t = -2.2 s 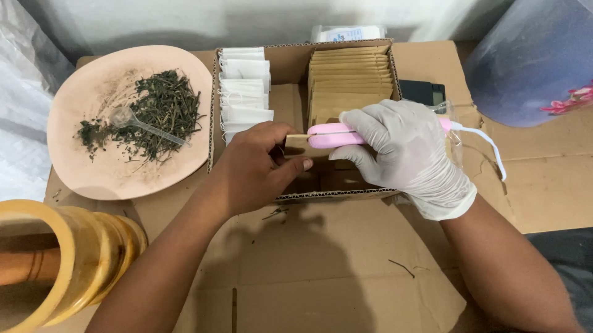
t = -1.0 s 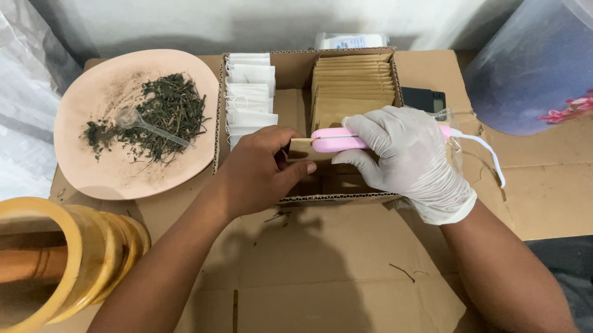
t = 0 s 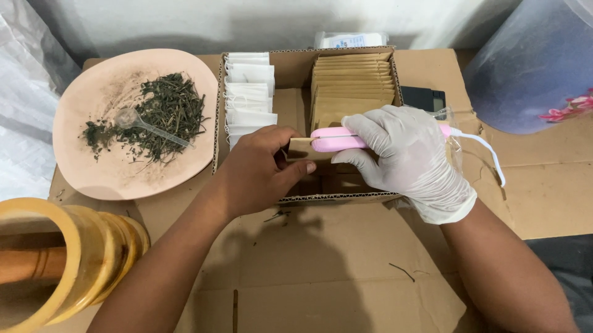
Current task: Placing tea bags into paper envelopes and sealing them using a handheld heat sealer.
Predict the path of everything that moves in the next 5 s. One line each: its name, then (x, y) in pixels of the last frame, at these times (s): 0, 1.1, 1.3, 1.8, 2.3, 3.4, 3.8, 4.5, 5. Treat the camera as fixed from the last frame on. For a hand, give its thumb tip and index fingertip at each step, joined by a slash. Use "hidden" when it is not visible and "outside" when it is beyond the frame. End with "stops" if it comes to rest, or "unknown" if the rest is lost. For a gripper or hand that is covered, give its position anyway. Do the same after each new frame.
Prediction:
pink handheld heat sealer: (359, 138) (360, 137) (359, 138) (359, 137) (358, 134) (347, 146) (351, 145) (347, 136) (346, 132)
brown paper envelope: (319, 155) (319, 155) (318, 155) (318, 155) (319, 157) (316, 170) (318, 165) (314, 159) (315, 158)
left hand: (308, 163)/(303, 149) (308, 162)/(302, 149) (307, 162)/(303, 147) (307, 161)/(302, 147) (294, 155)/(283, 163) (306, 163)/(294, 176) (318, 175)/(317, 130) (300, 142)/(301, 136) (297, 140)/(296, 128)
right hand: (334, 153)/(347, 125) (335, 154)/(347, 124) (335, 154)/(347, 125) (334, 154)/(346, 124) (333, 146)/(346, 104) (324, 160)/(336, 123) (333, 154)/(340, 124) (331, 142)/(347, 113) (338, 142)/(360, 123)

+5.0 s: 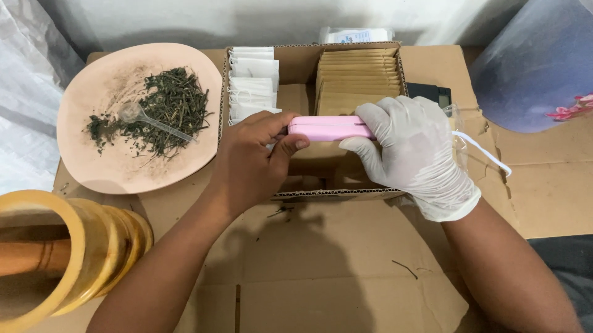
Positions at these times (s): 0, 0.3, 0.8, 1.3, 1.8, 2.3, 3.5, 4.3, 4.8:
brown paper envelope: (321, 154) (320, 155) (324, 158) (325, 160) (328, 161) (334, 159) (333, 160) (318, 160) (317, 154)
left hand: (302, 135)/(301, 124) (303, 137)/(298, 136) (315, 156)/(313, 125) (317, 155)/(311, 141) (324, 177)/(316, 169) (325, 180)/(330, 172) (323, 179)/(329, 174) (299, 159)/(295, 122) (283, 146)/(285, 108)
right hand: (344, 138)/(366, 119) (341, 140)/(365, 123) (340, 142)/(362, 125) (341, 141)/(361, 126) (342, 141)/(360, 125) (343, 141)/(359, 127) (346, 142)/(356, 125) (337, 145)/(353, 114) (337, 143)/(352, 98)

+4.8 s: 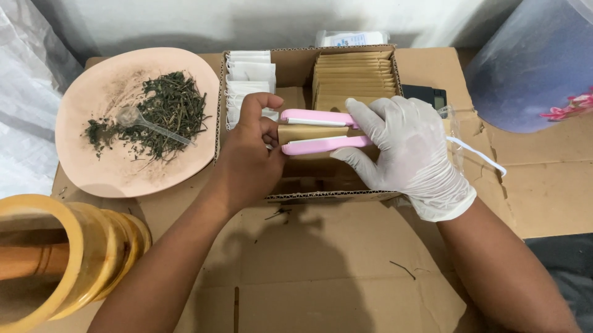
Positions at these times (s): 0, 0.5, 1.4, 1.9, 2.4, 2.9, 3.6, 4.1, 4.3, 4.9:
brown paper envelope: (313, 155) (315, 159) (315, 159) (314, 161) (316, 161) (318, 162) (318, 161) (318, 161) (319, 161) (323, 162)
left hand: (280, 148)/(281, 110) (290, 152)/(284, 110) (285, 156)/(289, 115) (286, 154)/(290, 113) (312, 170)/(308, 122) (306, 156)/(308, 136) (302, 153)/(307, 137) (305, 156)/(306, 136) (309, 157)/(308, 128) (327, 189)/(320, 181)
right hand: (333, 145)/(347, 100) (333, 146)/(348, 109) (335, 146)/(353, 115) (334, 149)/(347, 111) (336, 147)/(349, 117) (333, 145)/(351, 123) (333, 146)/(365, 132) stops

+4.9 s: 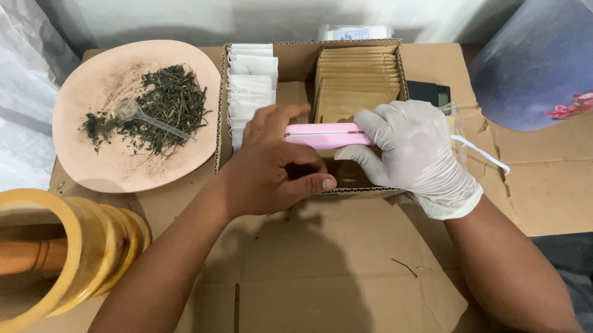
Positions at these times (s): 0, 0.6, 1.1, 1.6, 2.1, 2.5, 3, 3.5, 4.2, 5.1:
pink handheld heat sealer: (349, 134) (348, 138) (348, 139) (348, 140) (350, 134) (349, 137) (349, 135) (348, 128) (403, 146) (346, 232)
left hand: (331, 185)/(323, 177) (329, 174)/(303, 184) (329, 169)/(295, 184) (329, 170)/(316, 178) (315, 148)/(305, 126) (311, 151)/(304, 133) (307, 162)/(304, 109) (291, 150)/(292, 104) (302, 138)/(300, 133) (301, 141)/(304, 143)
right hand: (336, 144)/(366, 127) (339, 147)/(362, 128) (333, 150)/(363, 133) (334, 149)/(363, 132) (342, 139)/(370, 131) (337, 145)/(373, 137) (340, 143)/(365, 125) (337, 148)/(362, 117) (399, 178)/(394, 129) (359, 238)/(361, 228)

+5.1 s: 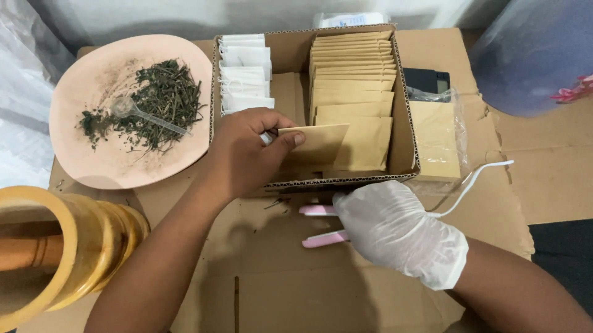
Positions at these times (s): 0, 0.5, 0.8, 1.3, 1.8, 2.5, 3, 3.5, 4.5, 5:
pink handheld heat sealer: (345, 225) (363, 224) stops
brown paper envelope: (313, 146) (315, 151) (318, 155) (316, 152) (316, 152) (322, 150) (339, 144) (331, 132) (355, 140) (356, 142)
left hand: (296, 133)/(299, 135) (305, 142)/(298, 151) (311, 146)/(316, 127) (309, 134)/(287, 145) (314, 143)/(296, 140) (308, 140)/(304, 137) (311, 142)/(308, 130) (299, 131)/(291, 135) (325, 128)/(319, 127) (330, 123)/(322, 127)
right hand: (358, 230)/(360, 220) (337, 148)/(330, 124) (338, 135)/(330, 139) (333, 132)/(339, 142) (332, 133)/(335, 138) (338, 146)/(333, 137) (349, 141)/(336, 99) (354, 130)/(348, 100) (366, 127)/(357, 115) (366, 125)/(359, 117)

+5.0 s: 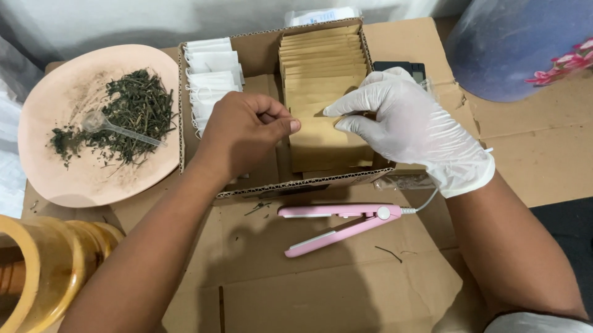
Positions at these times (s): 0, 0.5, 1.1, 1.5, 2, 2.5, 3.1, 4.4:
brown paper envelope: (326, 142) (323, 146) (324, 145) (320, 129) (320, 126) (323, 126) (335, 126) (335, 126)
left hand: (299, 124)/(291, 128) (292, 127)/(293, 138) (304, 157)/(299, 116) (305, 145)/(292, 95) (299, 133)/(289, 103) (297, 114)/(295, 103) (294, 117)/(285, 104) (391, 147)/(385, 147)
right hand: (334, 123)/(327, 116) (340, 135)/(328, 118) (342, 145)/(329, 126) (342, 113)/(339, 118) (347, 119)/(340, 113) (348, 113)/(339, 97) (334, 116)/(334, 100) (432, 141)/(418, 138)

